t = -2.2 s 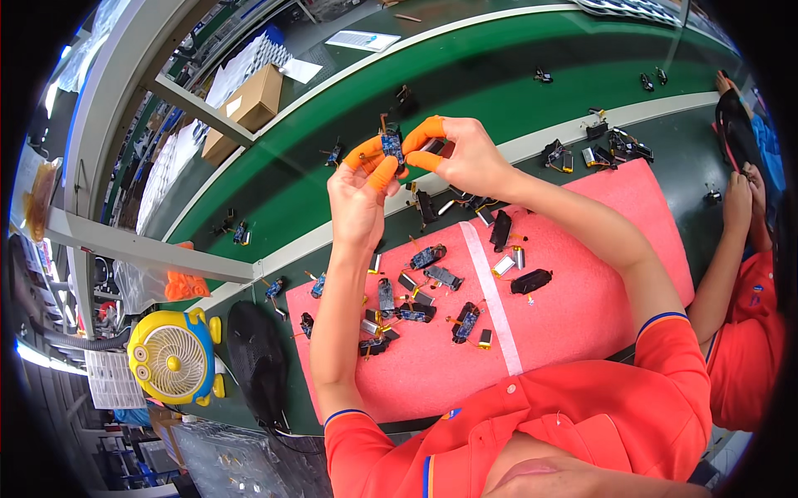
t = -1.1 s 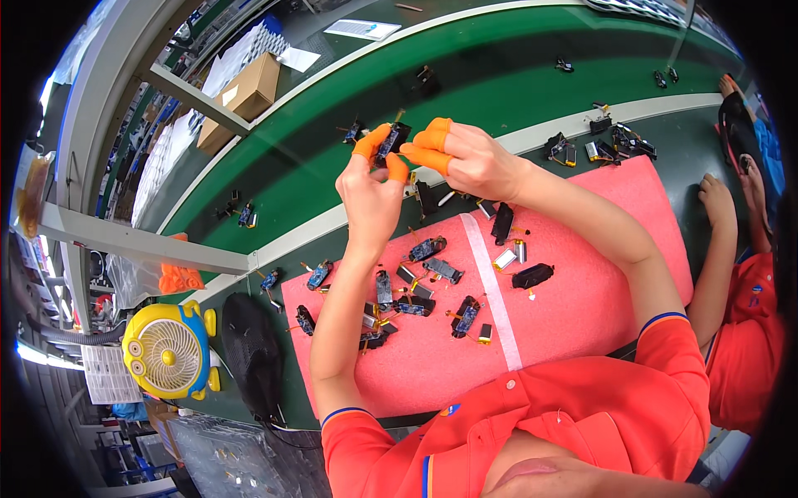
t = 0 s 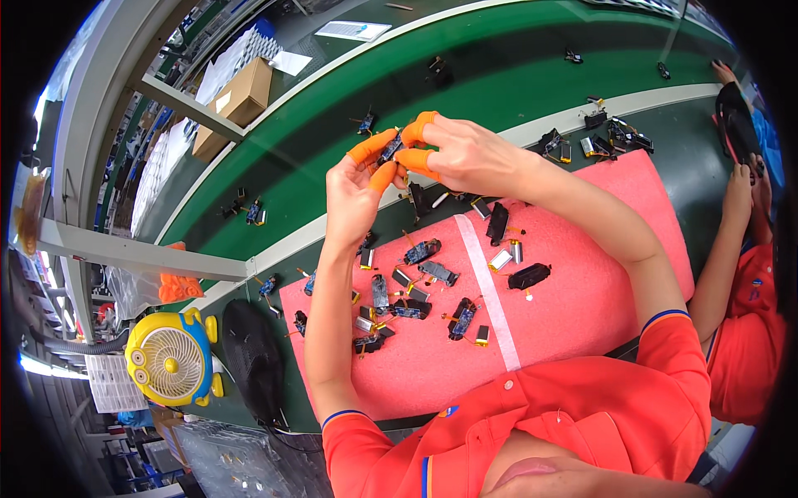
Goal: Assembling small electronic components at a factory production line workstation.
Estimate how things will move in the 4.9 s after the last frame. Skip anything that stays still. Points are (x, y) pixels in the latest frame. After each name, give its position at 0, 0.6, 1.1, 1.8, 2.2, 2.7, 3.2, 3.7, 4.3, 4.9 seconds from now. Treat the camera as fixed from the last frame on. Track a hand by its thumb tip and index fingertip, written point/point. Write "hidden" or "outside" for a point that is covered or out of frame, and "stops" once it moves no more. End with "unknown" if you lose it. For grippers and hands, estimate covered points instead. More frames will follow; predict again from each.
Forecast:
black circuit module with battery: (391, 149) (399, 159) (396, 166) (593, 72) stops
black circuit module with battery: (439, 70) (439, 70) (439, 70) (475, 56) (424, 74) (380, 131) (376, 133) (384, 139) stops
left hand: (400, 165)/(396, 135) (407, 168)/(393, 142) (411, 174)/(392, 145) (396, 167)/(378, 119) (411, 177)/(409, 140) (385, 154)/(369, 123) (382, 158)/(367, 123) (381, 156)/(377, 131) (384, 153)/(380, 129) (391, 155)/(388, 131)
right hand: (434, 162)/(400, 156) (412, 163)/(395, 128) (414, 179)/(399, 140) (478, 68)/(471, 51) (417, 87)/(424, 75) (392, 174)/(381, 152) (401, 162)/(397, 158) (410, 148)/(402, 137) (412, 147)/(409, 137) (416, 156)/(404, 141)

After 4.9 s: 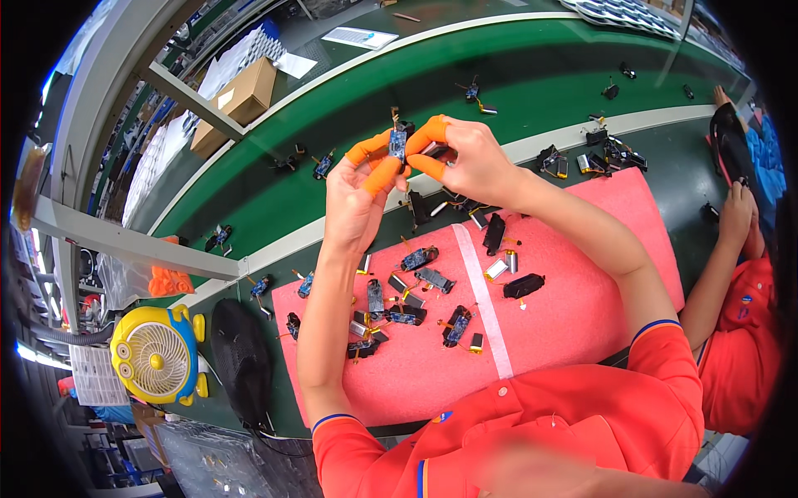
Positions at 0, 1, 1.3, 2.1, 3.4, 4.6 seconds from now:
black circuit module with battery: (398, 142) (399, 155) (400, 159) (531, 80) (631, 88) (631, 88)
black circuit module with battery: (471, 92) (471, 92) (471, 92) (471, 92) (403, 138) (393, 149)
left hand: (395, 160)/(394, 136) (417, 175)/(407, 138) (407, 170)/(390, 138) (397, 165)/(377, 121) (394, 161)/(387, 130) (386, 167)/(376, 134)
right hand: (419, 163)/(408, 147) (434, 168)/(407, 156) (419, 170)/(402, 138) (519, 87)/(521, 74) (416, 155)/(410, 146) (435, 173)/(419, 154)

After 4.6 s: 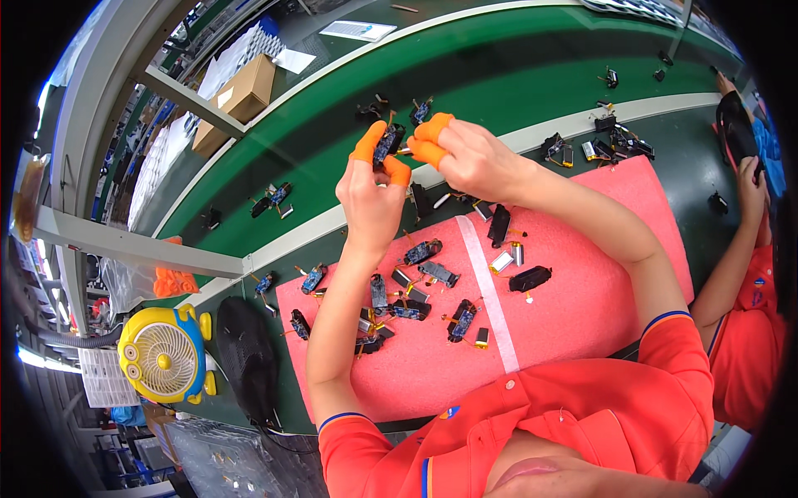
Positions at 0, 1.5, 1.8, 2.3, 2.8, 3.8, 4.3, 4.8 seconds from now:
black circuit module with battery: (389, 142) (413, 150) (482, 77) (602, 61) stops
black circuit module with battery: (421, 112) (421, 112) (421, 112) (434, 114) (389, 130) (388, 136) (392, 133) (403, 138)
left hand: (387, 160)/(375, 127) (397, 168)/(396, 114) (400, 169)/(390, 115) (403, 171)/(397, 141) (392, 154)/(377, 123) (378, 152)/(370, 123) (389, 153)/(379, 121) (403, 160)/(395, 126)
right hand: (438, 165)/(420, 145) (420, 155)/(416, 131) (486, 87)/(486, 68) (448, 133)/(445, 124) (412, 159)/(407, 154) (424, 167)/(410, 157) (418, 151)/(412, 137) (424, 156)/(419, 144)

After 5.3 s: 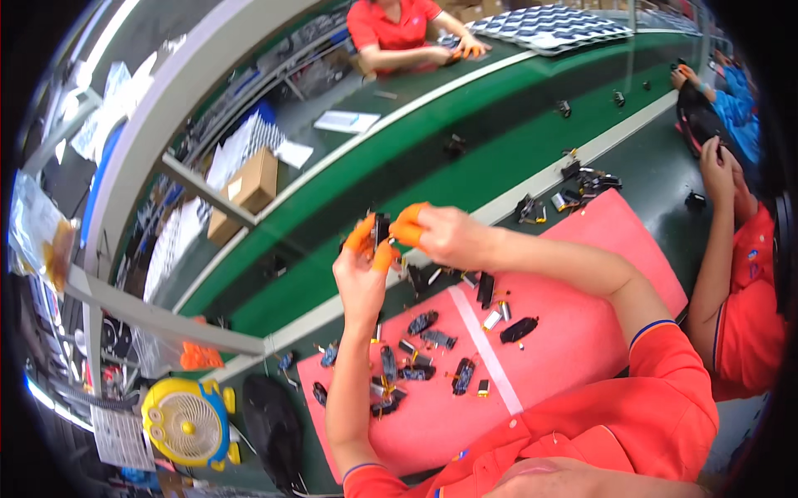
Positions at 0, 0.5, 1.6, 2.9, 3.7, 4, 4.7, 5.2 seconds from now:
black circuit module with battery: (380, 230) (383, 234) (385, 243) (440, 193) (547, 155) stops
black circuit module with battery: hidden hidden hidden hidden (384, 226) (367, 222) (385, 227) (390, 223)
left hand: (387, 244)/(374, 217) (380, 242)/(374, 221) (411, 250)/(395, 220) (412, 248)/(385, 204) (394, 241)/(377, 215) (381, 242)/(365, 217) (386, 243)/(380, 217) (386, 240)/(378, 215)
right hand: (416, 241)/(396, 229) (416, 259)/(400, 245) (432, 250)/(411, 244) (442, 204)/(439, 192) (392, 235)/(387, 213) (395, 250)/(384, 233) (411, 236)/(402, 224) (412, 242)/(404, 226)

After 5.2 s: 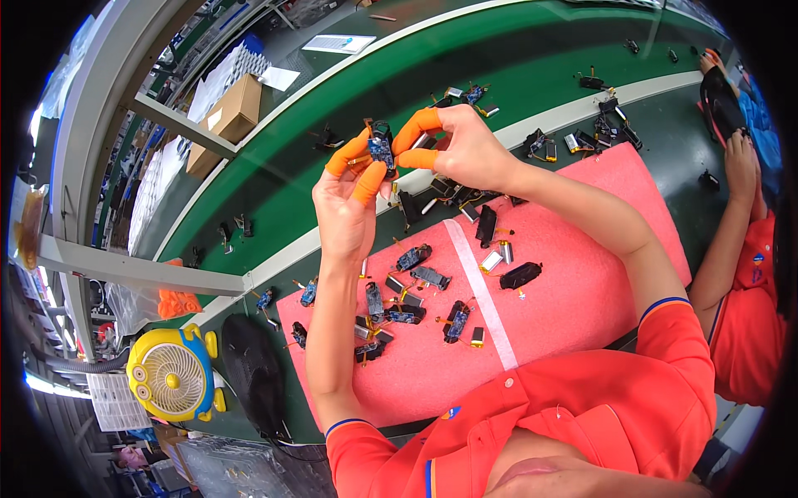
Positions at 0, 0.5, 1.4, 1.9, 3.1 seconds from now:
black circuit module with battery: (382, 147) (387, 151) (391, 151) (376, 176) (588, 59)
left hand: (377, 165)/(368, 135) (387, 166)/(377, 134) (399, 178)/(386, 138) (395, 177)/(364, 135) (352, 163)/(338, 133)
right hand: (408, 168)/(399, 149) (410, 168)/(402, 156) (435, 177)/(406, 163) (403, 180)/(380, 150) (504, 63)/(520, 49)

